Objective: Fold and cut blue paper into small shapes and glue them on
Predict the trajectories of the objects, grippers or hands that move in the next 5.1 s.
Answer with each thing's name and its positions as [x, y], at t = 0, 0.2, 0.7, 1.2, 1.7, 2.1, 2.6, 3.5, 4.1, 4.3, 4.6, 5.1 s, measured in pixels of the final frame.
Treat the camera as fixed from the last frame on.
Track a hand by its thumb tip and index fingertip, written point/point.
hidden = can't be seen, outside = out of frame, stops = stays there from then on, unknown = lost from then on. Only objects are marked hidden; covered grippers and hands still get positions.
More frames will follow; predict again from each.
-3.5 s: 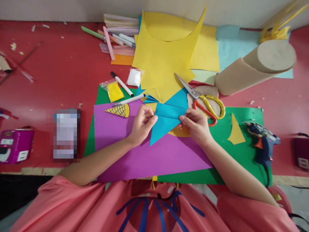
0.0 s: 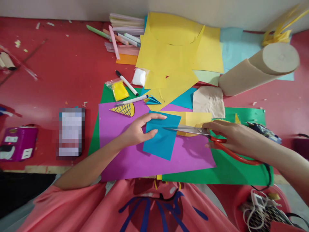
scissors with red and yellow handles: [212, 135] [213, 135] [213, 136] [210, 137] [208, 137] [207, 138] [206, 138] [204, 136] [203, 135] [203, 135] [203, 136] [219, 129]
left hand: [157, 130]/[164, 118] [157, 130]/[164, 117] [157, 131]/[164, 117] [159, 132]/[166, 119] [159, 133]/[167, 119] [159, 133]/[167, 119] [160, 134]/[168, 121] [161, 132]/[165, 115] [160, 132]/[165, 114] [159, 132]/[164, 114] [159, 132]/[165, 115] [158, 126]/[163, 108]
right hand: [205, 142]/[199, 128] [205, 142]/[200, 128] [206, 142]/[200, 129] [202, 144]/[196, 130] stops

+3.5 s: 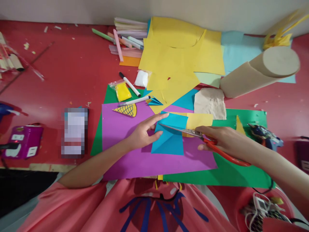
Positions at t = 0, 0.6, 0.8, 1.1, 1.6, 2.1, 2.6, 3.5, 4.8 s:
blue paper square: [169, 135] [169, 133] [169, 134] [169, 134] [165, 133] [166, 131] [166, 130] [166, 124] [173, 117]
scissors with red and yellow handles: [206, 137] [204, 136] [204, 136] [205, 137] [221, 130] [218, 118] stops
small blue paper strip: hidden hidden hidden hidden [171, 110] [174, 112] [172, 111] [209, 70] [209, 70]
left hand: [162, 133]/[167, 115] [162, 132]/[167, 114] [161, 132]/[166, 115] [161, 132]/[167, 115] [160, 127]/[165, 109] [158, 124]/[167, 119] [157, 125]/[164, 122] [156, 126]/[159, 105] [165, 127]/[163, 112]
right hand: [198, 144]/[193, 133] [196, 145]/[192, 131] [196, 144]/[191, 132] [197, 142]/[192, 133] [212, 137]/[213, 125] [220, 121]/[223, 110] [186, 121]/[175, 115] [174, 126]/[176, 126] [192, 112]/[187, 124]

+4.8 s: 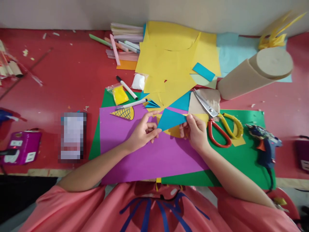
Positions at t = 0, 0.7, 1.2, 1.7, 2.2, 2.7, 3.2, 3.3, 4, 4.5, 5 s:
blue paper square: [170, 119] [164, 116] [166, 121] [165, 127] [164, 120] [165, 121] [161, 131] stops
left hand: [162, 130]/[160, 114] [158, 131]/[158, 117] [160, 135]/[162, 125] [153, 125]/[160, 121] [154, 128]/[159, 118] [155, 128]/[156, 126] [158, 129]/[152, 118] [159, 130]/[152, 112] [162, 132]/[159, 118] stops
right hand: [188, 114]/[184, 126] [188, 112]/[177, 115] [178, 125]/[172, 112] [181, 127]/[173, 130] [174, 128]/[168, 126] [172, 131]/[172, 129] [167, 133]/[170, 135] [167, 134]/[170, 135] [166, 131]/[169, 128] [167, 130]/[170, 135] [167, 130]/[170, 135]

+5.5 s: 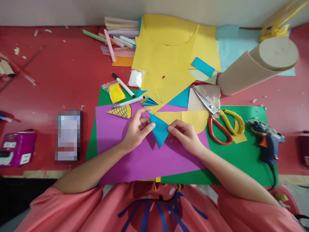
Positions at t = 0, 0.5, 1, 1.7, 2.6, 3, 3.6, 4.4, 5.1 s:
blue paper square: [159, 130] [159, 131] [159, 133] [160, 132] [157, 134] [160, 127] [161, 123] [163, 119] [167, 116]
left hand: [155, 124]/[152, 110] [152, 120]/[148, 116] [146, 116]/[144, 115] [157, 127]/[150, 137] [146, 120]/[145, 133] [154, 123]/[148, 133] [157, 126]/[150, 135] [158, 125]/[150, 135] [159, 127]/[154, 134]
right hand: [167, 127]/[171, 134] [167, 128]/[171, 135] [166, 129]/[171, 137] [168, 127]/[172, 134] [165, 132]/[169, 138] [168, 130]/[172, 137] [170, 126]/[174, 133] [172, 122]/[174, 130] [176, 118]/[179, 126]

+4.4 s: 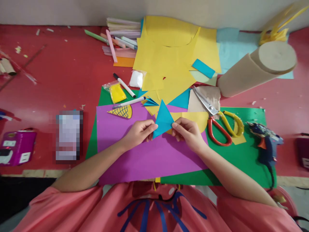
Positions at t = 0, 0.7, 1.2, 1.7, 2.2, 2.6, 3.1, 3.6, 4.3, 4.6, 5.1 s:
blue paper square: [163, 120] [167, 117] [169, 115] [170, 114] [175, 112] [173, 119] [166, 117] [168, 122] [165, 119] [166, 119] [171, 117]
left hand: [158, 125]/[150, 135] [160, 127]/[154, 134] [160, 127]/[154, 133] [159, 125]/[150, 134] [171, 126]/[165, 105] [171, 132]/[169, 110] [163, 120]/[161, 109] [164, 120]/[163, 118] [161, 114]/[163, 112] [161, 116]/[165, 113] [169, 140]/[167, 108]
right hand: [172, 123]/[175, 131] [177, 119]/[179, 126] [178, 118]/[180, 125] [179, 118]/[180, 125] [182, 114]/[184, 121] [176, 120]/[183, 126] [176, 121]/[180, 122] [173, 125]/[171, 121] [177, 125]/[170, 120] [173, 129]/[169, 123] [174, 121]/[178, 123]

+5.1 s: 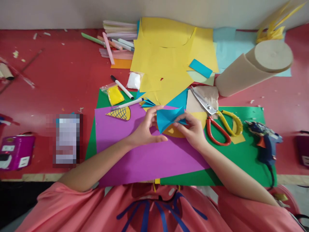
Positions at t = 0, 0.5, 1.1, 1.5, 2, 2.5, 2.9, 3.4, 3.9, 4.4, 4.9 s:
blue paper square: [168, 118] [168, 123] [167, 122] [167, 123] [167, 123] [167, 123] [166, 123] [162, 123] [164, 119] stops
left hand: [167, 141]/[165, 109] [162, 124]/[162, 123] [162, 123]/[158, 114] [162, 122]/[159, 114] [162, 123]/[159, 112] [162, 122]/[164, 117] [160, 121]/[160, 112] [156, 113]/[154, 110] [165, 124]/[159, 121] [162, 120]/[154, 125] [155, 113]/[150, 120]
right hand: [172, 122]/[176, 124] [168, 126]/[176, 129] [170, 124]/[177, 116] [170, 124]/[175, 117] [170, 124]/[175, 117] [171, 123]/[174, 118] [172, 122]/[172, 120] [170, 124]/[171, 125] [173, 122]/[174, 123] [170, 124]/[173, 126] [168, 126]/[172, 129]

